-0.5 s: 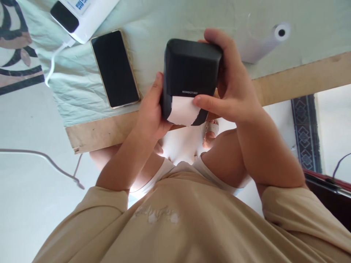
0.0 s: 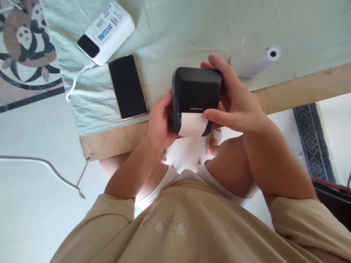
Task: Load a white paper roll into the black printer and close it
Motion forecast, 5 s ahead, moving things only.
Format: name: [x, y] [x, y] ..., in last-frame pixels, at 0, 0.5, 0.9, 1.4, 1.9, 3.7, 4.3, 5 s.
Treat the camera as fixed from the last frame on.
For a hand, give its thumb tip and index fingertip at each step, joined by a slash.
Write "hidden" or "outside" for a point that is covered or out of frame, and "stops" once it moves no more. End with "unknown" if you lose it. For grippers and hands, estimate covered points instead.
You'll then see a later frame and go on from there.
black portable printer: [195, 99] [195, 100] [206, 95] [216, 87] [207, 88] [204, 87] stops
thin white paper roll with wide core: [192, 124] [189, 127] [202, 104] [205, 106] outside [301, 59] stops
white paper roll with narrow core: [261, 61] [261, 61] [261, 61] [261, 61] [261, 61] [253, 71] [244, 76] [247, 73]
left hand: [173, 92]/[184, 93] [173, 92]/[182, 102] [183, 93]/[191, 95] [197, 95]/[201, 97] [188, 94]/[190, 96] stops
right hand: [203, 118]/[202, 56] [201, 127]/[199, 64] [250, 63]/[259, 70] [203, 108]/[205, 100] [350, 35]/[321, 50] [248, 69]/[246, 62] [240, 75]/[239, 68] [242, 75]/[243, 61]

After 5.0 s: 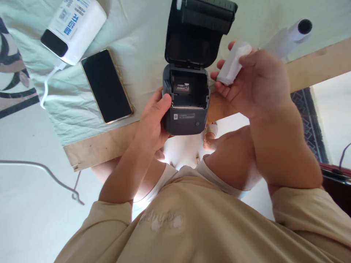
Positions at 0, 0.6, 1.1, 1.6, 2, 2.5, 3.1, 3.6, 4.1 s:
black portable printer: [188, 80] [187, 80] [189, 79] [184, 78] [181, 78] [186, 81] [182, 93] stops
white paper roll with narrow core: [234, 63] [247, 54] [196, 82] [186, 97] [183, 102] [187, 106] [185, 117] [185, 118] [184, 123]
left hand: [170, 89]/[176, 92] [169, 89]/[176, 92] [173, 90]/[177, 87] [166, 90]/[174, 90] [180, 101]/[173, 94] [184, 114]/[174, 96] [182, 114]/[172, 96] [184, 111]/[172, 96] [164, 95]/[172, 85]
right hand: [228, 65]/[229, 49] [237, 66]/[255, 22] [204, 91]/[200, 91] [195, 109]/[194, 114] [189, 116]/[191, 107] [229, 49]/[227, 27] [201, 100]/[207, 83] [200, 105]/[203, 89] [193, 100]/[198, 66]

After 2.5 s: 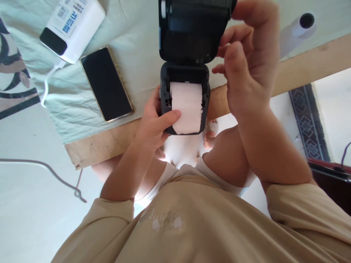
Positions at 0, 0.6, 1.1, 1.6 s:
black portable printer: [185, 77] [182, 90] stops
white paper roll with narrow core: [186, 102] [185, 114] [185, 115] [184, 119]
left hand: [184, 111]/[174, 93] [182, 111]/[171, 93] [183, 108]/[172, 93] [164, 91]/[172, 81]
right hand: [229, 42]/[227, 20] [201, 96]/[207, 79] [200, 101]/[203, 85] [193, 96]/[198, 61]

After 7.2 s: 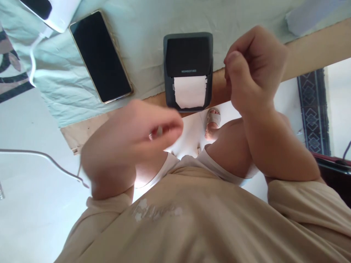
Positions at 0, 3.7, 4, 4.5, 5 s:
black portable printer: [189, 72] [193, 56] stops
thin white paper roll with wide core: [310, 15] [310, 15] [310, 15] [310, 15] [320, 1]
white paper roll with narrow core: [190, 91] outside [266, 1] [245, 28] [245, 28]
left hand: [165, 116]/[160, 135] [176, 58]/[183, 68] [172, 62]/[181, 60] [178, 62]/[184, 65] [180, 62]/[184, 60]
right hand: [229, 58]/[228, 73] outside [234, 33]/[243, 1] [224, 62]/[242, 0] [292, 27]/outside

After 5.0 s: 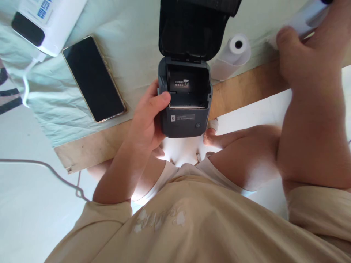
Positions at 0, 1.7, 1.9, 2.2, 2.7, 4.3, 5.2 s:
black portable printer: [186, 79] [189, 77] [189, 73] [186, 76] [189, 71] [189, 87] [186, 99]
thin white paper roll with wide core: [307, 18] hidden hidden [198, 62] [189, 84] [195, 104] [189, 135]
left hand: [172, 86]/[175, 81] [174, 85]/[177, 84] [173, 85]/[176, 85] [174, 87]/[176, 80] [173, 89]/[176, 81] [190, 119]/[167, 67] [181, 101]/[174, 77]

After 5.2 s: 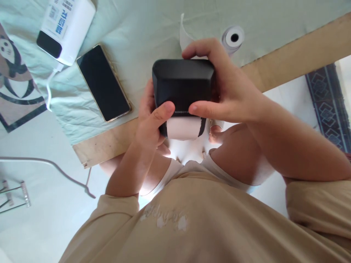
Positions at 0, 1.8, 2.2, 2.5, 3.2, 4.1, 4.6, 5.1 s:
black portable printer: [183, 95] [185, 76] [186, 72] stops
thin white paper roll with wide core: [184, 127] [186, 93] [186, 92] [190, 96] outside [288, 5] stops
white paper roll with narrow core: [233, 40] [233, 40] [233, 40] [233, 40] [233, 40] [227, 45] [252, 33] [241, 44]
left hand: [177, 96]/[172, 74] [170, 85]/[173, 73] [171, 82]/[179, 78] [173, 86]/[178, 75] [171, 82]/[175, 77] stops
right hand: [189, 109]/[180, 62] [222, 69]/[198, 59] [188, 85]/[187, 90] [196, 98]/[186, 81] outside [220, 63]/[212, 32] [240, 33]/[242, 17] [232, 46]/[233, 26]

